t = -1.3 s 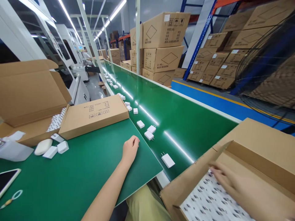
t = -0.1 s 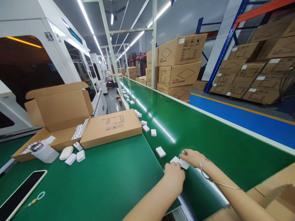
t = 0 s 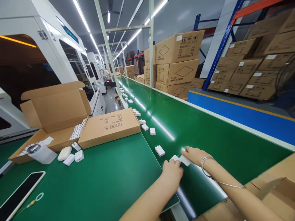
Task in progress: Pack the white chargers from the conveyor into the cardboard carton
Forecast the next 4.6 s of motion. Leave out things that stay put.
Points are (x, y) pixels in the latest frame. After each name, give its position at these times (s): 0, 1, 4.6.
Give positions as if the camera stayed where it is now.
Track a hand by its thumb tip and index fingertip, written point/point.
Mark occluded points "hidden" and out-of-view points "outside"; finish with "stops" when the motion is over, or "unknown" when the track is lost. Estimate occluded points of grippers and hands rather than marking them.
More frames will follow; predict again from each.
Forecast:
left hand: (178, 177)/(181, 173) (169, 161)/(172, 158) (194, 184)/(204, 191)
right hand: (180, 153)/(184, 154) (181, 165)/(178, 159) unknown

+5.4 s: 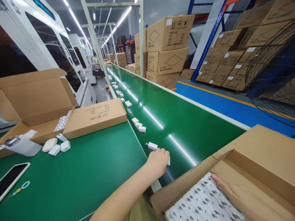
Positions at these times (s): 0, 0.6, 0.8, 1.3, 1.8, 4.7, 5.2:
bunch of white chargers: (167, 160) (146, 149) (133, 148) (140, 145) (164, 152) hidden hidden
left hand: (164, 164)/(167, 157) (145, 154)/(151, 148) (132, 153)/(138, 140) (141, 152)/(139, 145) (157, 157)/(160, 150) (161, 160)/(163, 154) (166, 163)/(164, 154)
right hand: (223, 190)/(207, 173) (158, 155)/(159, 152) (154, 147)/(154, 144) (146, 142)/(147, 136) (165, 146)/(167, 142) unknown

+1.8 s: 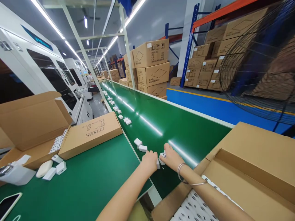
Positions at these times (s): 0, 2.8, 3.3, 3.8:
bunch of white chargers: hidden (159, 165) (160, 165) (161, 172)
left hand: (154, 166)/(156, 158) (158, 169)/(159, 163) (162, 171)/(160, 162) (148, 150)/(152, 149)

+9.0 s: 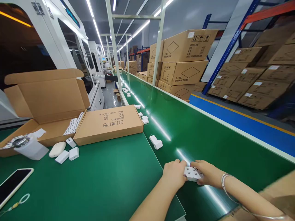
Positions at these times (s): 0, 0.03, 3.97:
left hand: (187, 179)/(186, 167) (188, 182)/(187, 167) (183, 193)/(182, 183)
right hand: (198, 178)/(192, 171) (199, 180)/(192, 172) outside/(231, 196)

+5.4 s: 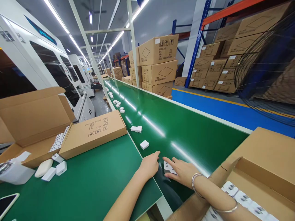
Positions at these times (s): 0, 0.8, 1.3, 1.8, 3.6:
bunch of white chargers: (170, 168) (189, 176) (219, 198) outside hidden
white charger: (144, 145) (144, 145) (154, 154) (165, 164) (156, 152)
left hand: (155, 161)/(161, 151) (158, 161)/(162, 159) (157, 157)/(161, 156) (155, 158)/(160, 158) (149, 155)/(153, 150)
right hand: (167, 172)/(164, 158) (184, 163)/(178, 164) unknown

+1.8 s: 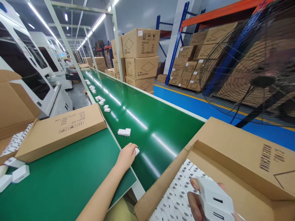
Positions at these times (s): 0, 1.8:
white charger: (136, 151) (131, 141)
left hand: (133, 148)/(138, 148) (128, 146)/(132, 141)
right hand: (215, 179)/(195, 190) (194, 161)/(189, 158)

